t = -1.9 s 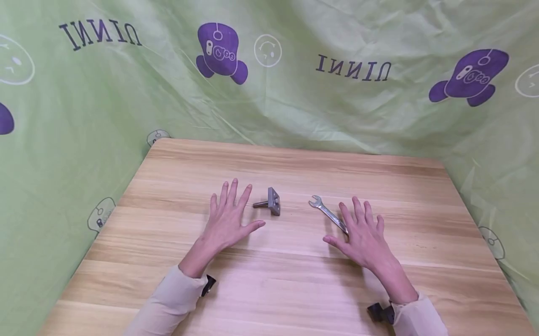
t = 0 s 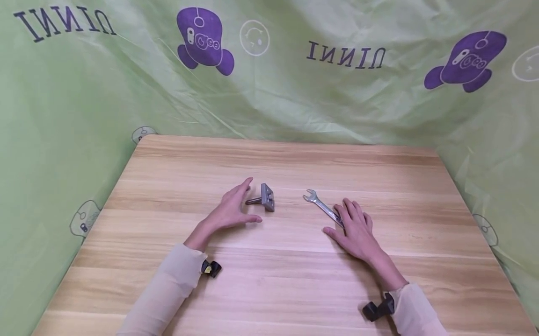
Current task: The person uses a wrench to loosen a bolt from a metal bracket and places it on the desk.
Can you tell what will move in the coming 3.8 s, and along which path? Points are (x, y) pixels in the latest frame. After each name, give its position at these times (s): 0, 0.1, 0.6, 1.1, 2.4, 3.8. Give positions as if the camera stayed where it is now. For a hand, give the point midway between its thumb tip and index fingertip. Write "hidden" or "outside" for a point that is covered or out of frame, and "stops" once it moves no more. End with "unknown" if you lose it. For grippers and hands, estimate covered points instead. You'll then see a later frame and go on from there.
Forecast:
silver combination wrench: (339, 220) (339, 220) (339, 220) (339, 220) (337, 216) (335, 206)
left hand: (256, 199) (257, 197) (264, 195) (270, 194) (272, 200) (273, 193)
right hand: (331, 218) (331, 217) (331, 216) (331, 214) (333, 213) (323, 201)

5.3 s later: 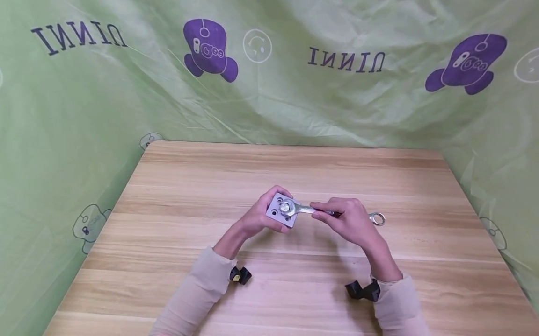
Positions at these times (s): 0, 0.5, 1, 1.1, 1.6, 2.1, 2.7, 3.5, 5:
gray square metal bracket: (282, 210) (293, 254) (287, 234) (285, 220) (280, 199) (280, 200) (284, 204) (295, 255) (287, 207)
silver combination wrench: (332, 214) (332, 228) (349, 215) (350, 212) (335, 210) (334, 211) (333, 213) (337, 228) (337, 215)
steel hex bolt: (286, 207) (293, 252) (288, 232) (286, 218) (282, 197) (281, 198) (285, 202) (296, 253) (289, 205)
left hand: (290, 216) (294, 263) (291, 244) (288, 230) (286, 202) (286, 203) (290, 208) (295, 264) (294, 211)
right hand: (313, 213) (318, 240) (333, 220) (333, 215) (317, 207) (315, 208) (314, 211) (321, 241) (317, 214)

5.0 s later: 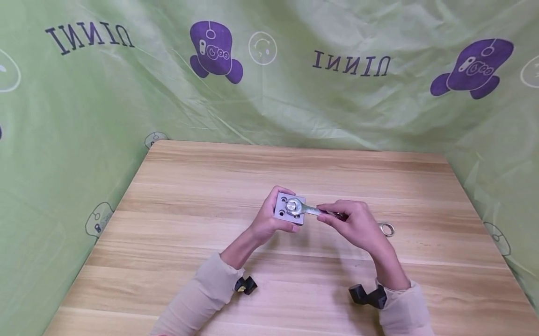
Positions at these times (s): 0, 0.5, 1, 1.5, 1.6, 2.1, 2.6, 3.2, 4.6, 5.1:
gray square metal bracket: (290, 208) (295, 225) (301, 265) (297, 272) (296, 267) (290, 228) (280, 206) (277, 201) (278, 199) (282, 202)
silver combination wrench: (339, 217) (345, 221) (338, 233) (338, 231) (345, 225) (362, 211) (361, 213) (365, 215) (370, 218) (370, 217)
steel hex bolt: (291, 206) (297, 222) (302, 264) (297, 271) (297, 266) (291, 226) (281, 204) (280, 199) (281, 197) (285, 200)
left hand: (297, 213) (300, 233) (301, 273) (297, 279) (295, 275) (293, 237) (285, 211) (276, 203) (278, 202) (283, 204)
right hand: (319, 216) (323, 224) (322, 249) (325, 246) (331, 238) (344, 211) (344, 210) (347, 210) (353, 208) (354, 201)

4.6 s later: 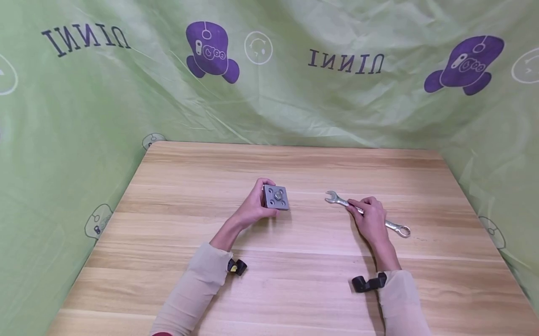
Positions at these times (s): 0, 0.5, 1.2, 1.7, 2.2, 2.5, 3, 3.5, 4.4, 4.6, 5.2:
gray square metal bracket: (276, 197) (280, 200) (282, 200) (284, 202) stops
steel hex bolt: (279, 195) (283, 198) (289, 199) (291, 201) stops
left hand: (276, 200) (281, 202) (285, 203) (289, 205) stops
right hand: (350, 204) (350, 198) (289, 201) (287, 201) (285, 203) stops

